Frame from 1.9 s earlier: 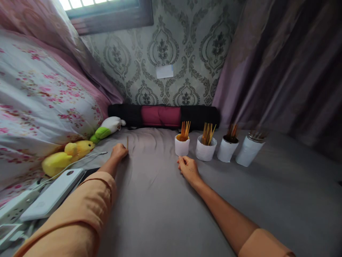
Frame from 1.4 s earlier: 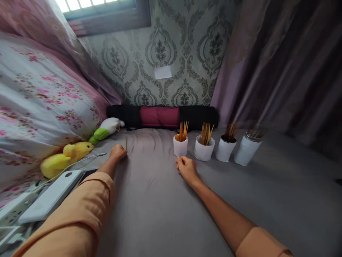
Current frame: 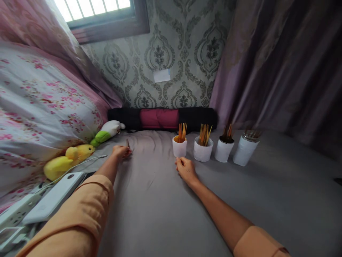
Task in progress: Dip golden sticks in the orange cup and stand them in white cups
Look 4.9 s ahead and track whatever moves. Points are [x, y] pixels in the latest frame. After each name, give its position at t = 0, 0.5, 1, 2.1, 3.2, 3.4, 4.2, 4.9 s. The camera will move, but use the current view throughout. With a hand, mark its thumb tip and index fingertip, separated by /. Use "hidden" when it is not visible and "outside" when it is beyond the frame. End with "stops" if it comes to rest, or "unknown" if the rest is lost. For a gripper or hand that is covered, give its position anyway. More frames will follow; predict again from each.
golden stick: [129, 146] [131, 146] [135, 148] [156, 154] [168, 150] [170, 155] [172, 162] [175, 156]
left hand: [130, 149]/[130, 150] [134, 150]/[135, 148] [141, 154]/[141, 150] [163, 166]/[164, 163] [166, 173]/[171, 168] [166, 173]/[172, 168] [167, 176]/[173, 171] [168, 175]/[172, 171]

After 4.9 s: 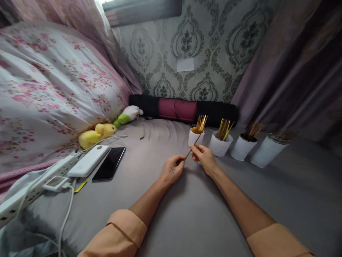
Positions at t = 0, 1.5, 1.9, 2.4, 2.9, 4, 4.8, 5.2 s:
golden stick: [194, 146] [197, 146] [197, 147] [200, 147] [197, 146] [216, 120] [206, 118] [202, 122]
left hand: [185, 162]/[188, 159] [185, 162]/[185, 157] [184, 162]/[185, 157] [185, 161]/[185, 158] [184, 158]/[185, 156] [177, 154]/[179, 154] stops
right hand: [192, 146]/[190, 149] [196, 145]/[193, 146] [206, 138]/[201, 139] [215, 132]/[212, 135] [213, 130]/[212, 133] [237, 104]/[233, 107] [215, 102]/[213, 105] [207, 109]/[205, 110]

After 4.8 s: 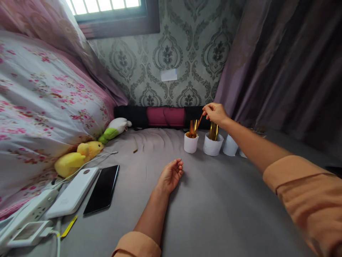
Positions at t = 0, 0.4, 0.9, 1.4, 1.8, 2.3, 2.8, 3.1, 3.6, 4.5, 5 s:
golden stick: [199, 123] [196, 126] [195, 128] [195, 128] [195, 129] [196, 128] [196, 128] [196, 128] hidden hidden hidden
right hand: [204, 107]/[202, 110] [198, 114]/[195, 115] [194, 119]/[192, 121] [194, 120]/[193, 124] [195, 119]/[193, 119] [196, 118]/[194, 118] [199, 116]/[197, 117] [201, 116]/[199, 120] [207, 119]/[205, 126] [208, 133]/[206, 139] [198, 143]/[196, 150]

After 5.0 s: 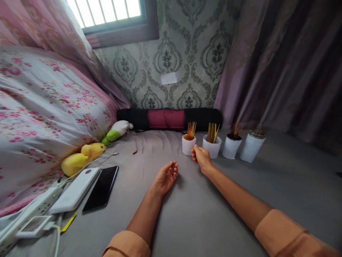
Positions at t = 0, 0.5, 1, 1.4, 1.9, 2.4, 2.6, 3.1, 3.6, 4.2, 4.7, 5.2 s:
left hand: [173, 163]/[175, 162] [173, 162]/[175, 162] [170, 159]/[170, 159] [168, 158]/[167, 156] [157, 153]/[157, 151] [156, 152]/[154, 151] [153, 152]/[151, 151] [141, 152]/[141, 153] [136, 152]/[137, 151] stops
right hand: [194, 145]/[192, 152] [194, 151]/[192, 159] stops

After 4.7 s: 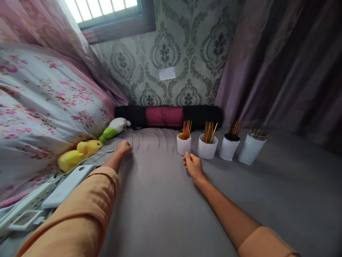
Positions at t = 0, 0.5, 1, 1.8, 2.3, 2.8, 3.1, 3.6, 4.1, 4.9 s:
golden stick: [132, 142] [132, 142] [132, 142] [133, 142] [133, 142] [135, 142] [136, 142] [139, 143] [144, 145] [156, 151]

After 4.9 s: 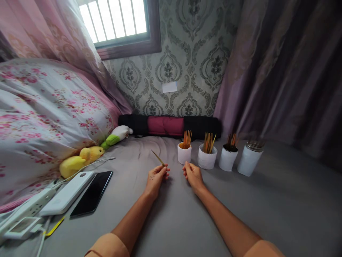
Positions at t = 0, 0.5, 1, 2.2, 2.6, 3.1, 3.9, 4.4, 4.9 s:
golden stick: [159, 158] [163, 157] [167, 152] [177, 168] [179, 167] [181, 165] [184, 165] stops
left hand: [168, 168]/[168, 165] [170, 172]/[172, 169] [169, 174]/[173, 170] [170, 178]/[175, 173] [169, 179]/[174, 175] [169, 179]/[173, 176] [169, 174]/[171, 174] [171, 172]/[174, 173] [175, 175]/[178, 177]
right hand: [186, 162]/[183, 170] [183, 163]/[181, 170] [182, 164]/[180, 168] [183, 168]/[178, 165] [182, 168]/[178, 165] [181, 166]/[178, 166] [184, 163]/[182, 165] stops

